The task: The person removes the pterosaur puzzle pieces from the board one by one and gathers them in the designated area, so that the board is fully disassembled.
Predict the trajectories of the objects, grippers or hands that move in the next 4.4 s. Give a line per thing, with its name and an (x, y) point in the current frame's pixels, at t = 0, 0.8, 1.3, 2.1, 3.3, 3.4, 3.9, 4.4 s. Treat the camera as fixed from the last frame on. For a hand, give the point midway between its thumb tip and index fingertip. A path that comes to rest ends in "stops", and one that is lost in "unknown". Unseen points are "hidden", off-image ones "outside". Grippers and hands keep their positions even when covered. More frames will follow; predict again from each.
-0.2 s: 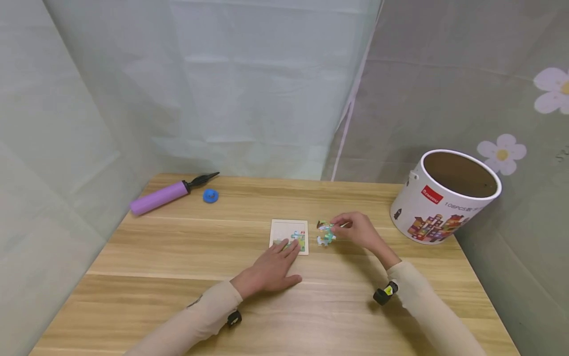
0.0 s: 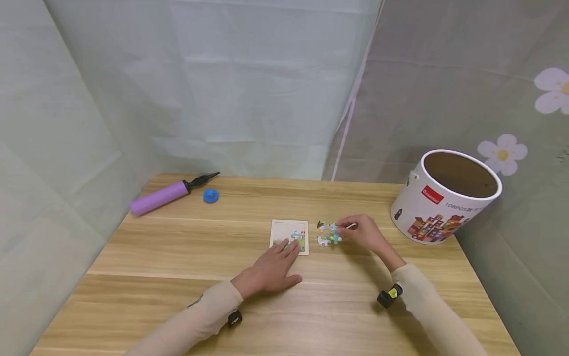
right hand: (327, 230) (329, 236) (328, 235) (297, 229) (287, 235) stops

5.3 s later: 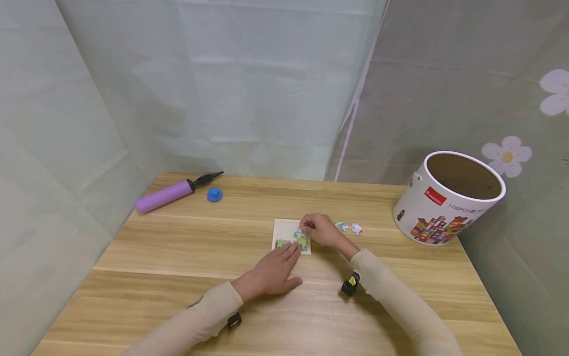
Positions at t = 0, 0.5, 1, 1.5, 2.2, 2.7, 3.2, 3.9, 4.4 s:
light blue and green puzzle piece with red spot: (300, 234) (313, 230) (336, 237) (353, 242) (358, 244) stops
right hand: (292, 230) (304, 226) (327, 231) (345, 237) (349, 241) (348, 240) (333, 235) (297, 233) (277, 236)

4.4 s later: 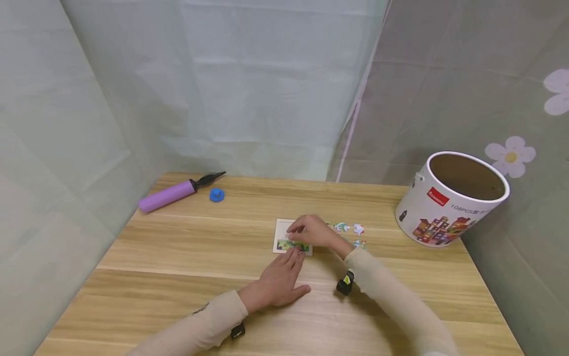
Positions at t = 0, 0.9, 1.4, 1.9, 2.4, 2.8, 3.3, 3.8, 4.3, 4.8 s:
green and purple corner puzzle piece: (282, 244) (282, 244) (282, 243) (298, 236) (320, 242) (326, 252) (327, 258) stops
right hand: (278, 236) (272, 241) (273, 239) (290, 229) (312, 236) (319, 245) (319, 254) (318, 255) (318, 249) (305, 241)

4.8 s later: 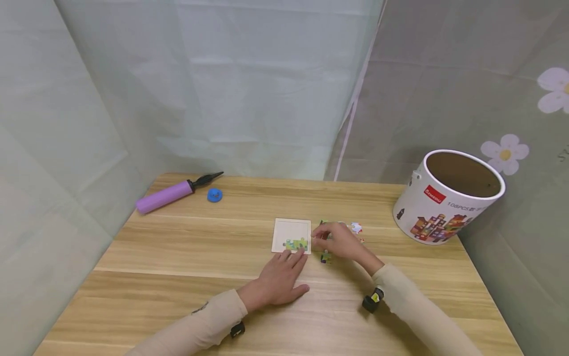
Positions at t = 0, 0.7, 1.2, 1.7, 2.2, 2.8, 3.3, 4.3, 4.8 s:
light green edge puzzle piece: (292, 244) (291, 245) (291, 245) (290, 244) (293, 240) (312, 238) (324, 242) (339, 250) (343, 257)
right hand: (303, 240) (280, 239) (278, 243) (278, 244) (281, 235) (301, 233) (314, 237) (329, 247) (332, 253)

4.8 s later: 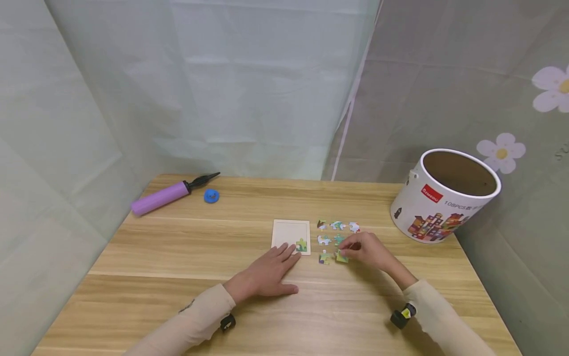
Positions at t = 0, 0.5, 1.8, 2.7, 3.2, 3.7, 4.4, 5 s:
green leafy corner puzzle piece: (301, 245) (301, 245) (301, 245) (302, 246) (301, 245) (302, 246) (322, 247) (350, 252)
right hand: (331, 253) (328, 256) (308, 246) (291, 242) (291, 244) (292, 243) (314, 239) (343, 246)

